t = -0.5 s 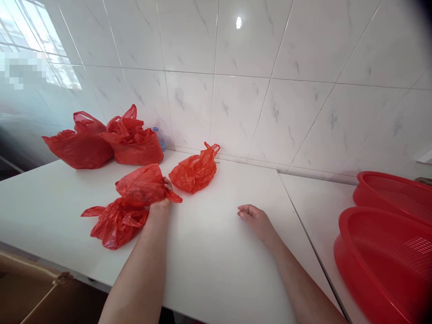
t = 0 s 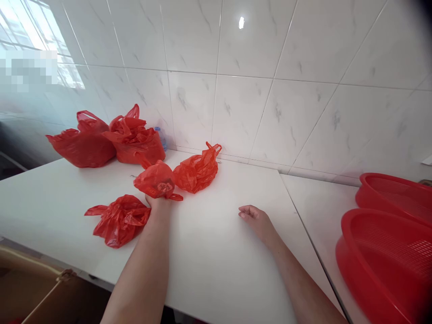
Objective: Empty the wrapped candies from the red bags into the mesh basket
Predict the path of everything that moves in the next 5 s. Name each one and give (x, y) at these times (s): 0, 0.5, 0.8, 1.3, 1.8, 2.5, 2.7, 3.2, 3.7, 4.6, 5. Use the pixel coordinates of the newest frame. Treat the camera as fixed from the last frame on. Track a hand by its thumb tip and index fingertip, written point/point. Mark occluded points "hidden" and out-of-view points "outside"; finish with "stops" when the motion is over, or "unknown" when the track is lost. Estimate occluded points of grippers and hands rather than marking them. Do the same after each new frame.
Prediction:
knotted red plastic bag of candies: (155, 180) (145, 179) (137, 178) (143, 186) stops
empty red plastic bag: (200, 170) (200, 170) (200, 170) (200, 170) (220, 177) (247, 195) (250, 193) (258, 205) (234, 199) (261, 194) (249, 196)
crumpled red plastic bag: (184, 174) (184, 174) (184, 174) (184, 174) (202, 178) (220, 185) (216, 185) (198, 173) stops
right hand: (243, 214)/(239, 212) (243, 214)/(239, 212) (243, 214)/(239, 212) (242, 214)/(239, 212) (243, 212)/(239, 205) (247, 212)/(246, 212) (270, 202)/(269, 201) (277, 198)/(274, 212) (245, 211)/(243, 213) (264, 198)/(252, 196) (244, 211)/(245, 209)

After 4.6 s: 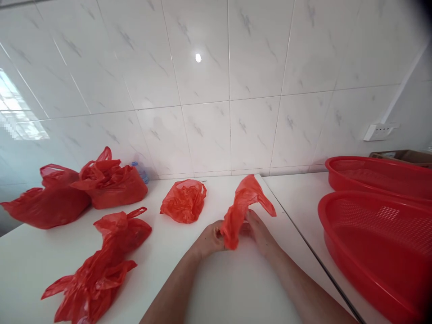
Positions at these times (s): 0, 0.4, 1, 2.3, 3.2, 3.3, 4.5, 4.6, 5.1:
empty red plastic bag: (243, 207) (231, 212) (245, 211) (234, 228) (232, 218) (231, 217) (227, 229) (227, 229) (228, 222)
small red and white wrapped candy: hidden hidden hidden hidden hidden hidden (243, 237) (244, 237) (249, 218)
right hand: (247, 210)/(237, 210) (232, 228)/(233, 226) (269, 204)/(269, 206) (261, 208)/(258, 203) unknown

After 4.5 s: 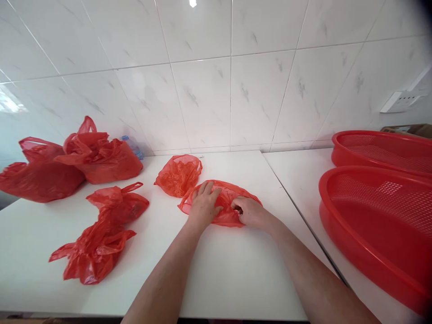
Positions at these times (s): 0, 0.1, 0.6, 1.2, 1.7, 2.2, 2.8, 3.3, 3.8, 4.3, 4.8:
small red and white wrapped candy: (238, 210) (239, 209) (246, 193) (245, 191) (231, 196) (224, 193) (226, 192) (228, 196) stops
left hand: (220, 205)/(224, 193) (218, 207)/(218, 189) (217, 197)/(219, 186) (233, 208)/(234, 205) (232, 201)/(233, 195) (227, 196)/(225, 195) (227, 195)/(227, 194) (227, 195)/(225, 197) (225, 194)/(225, 198) (224, 194)/(223, 199) (227, 195)/(227, 202)
right hand: (243, 215)/(234, 214) (245, 216)/(235, 212) (245, 198)/(240, 191) (246, 187)/(247, 184) (234, 197)/(229, 191) (230, 202)/(227, 194) (231, 199)/(235, 204) (235, 196)/(236, 201) (234, 197)/(234, 202) (231, 203)/(237, 207) (233, 201)/(242, 206)

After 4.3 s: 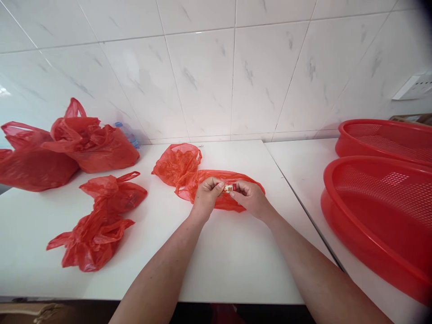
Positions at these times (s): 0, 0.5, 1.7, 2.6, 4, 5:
left hand: (225, 184)/(223, 189) (228, 184)/(227, 192) (233, 191)/(230, 184) (232, 193)/(233, 186) (229, 188)/(224, 180) (229, 191)/(227, 193)

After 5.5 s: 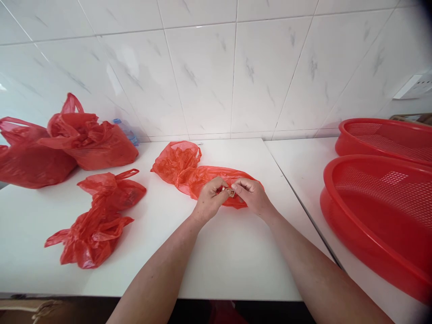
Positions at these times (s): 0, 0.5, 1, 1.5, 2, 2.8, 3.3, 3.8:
small red and white wrapped candy: (229, 192) (231, 191) (228, 189) (227, 187) (233, 176) hidden hidden hidden
left hand: (231, 190)/(230, 195) (229, 185)/(223, 195) (228, 185)/(226, 195) (230, 190)/(225, 195) (222, 182)/(222, 181) (227, 190)/(229, 188) unknown
right hand: (234, 184)/(235, 194) (235, 183)/(241, 194) (232, 189)/(241, 196) (233, 188)/(240, 196) (241, 179)/(245, 187) (233, 191)/(229, 190) unknown

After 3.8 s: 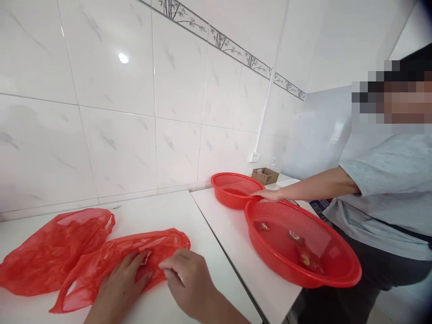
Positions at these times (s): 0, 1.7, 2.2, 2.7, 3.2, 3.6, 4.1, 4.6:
handful of red wrapped candies: (309, 261) hidden hidden hidden (138, 271) (139, 266) (136, 267) (129, 270)
red mesh basket: (300, 243) hidden hidden (253, 238) stops

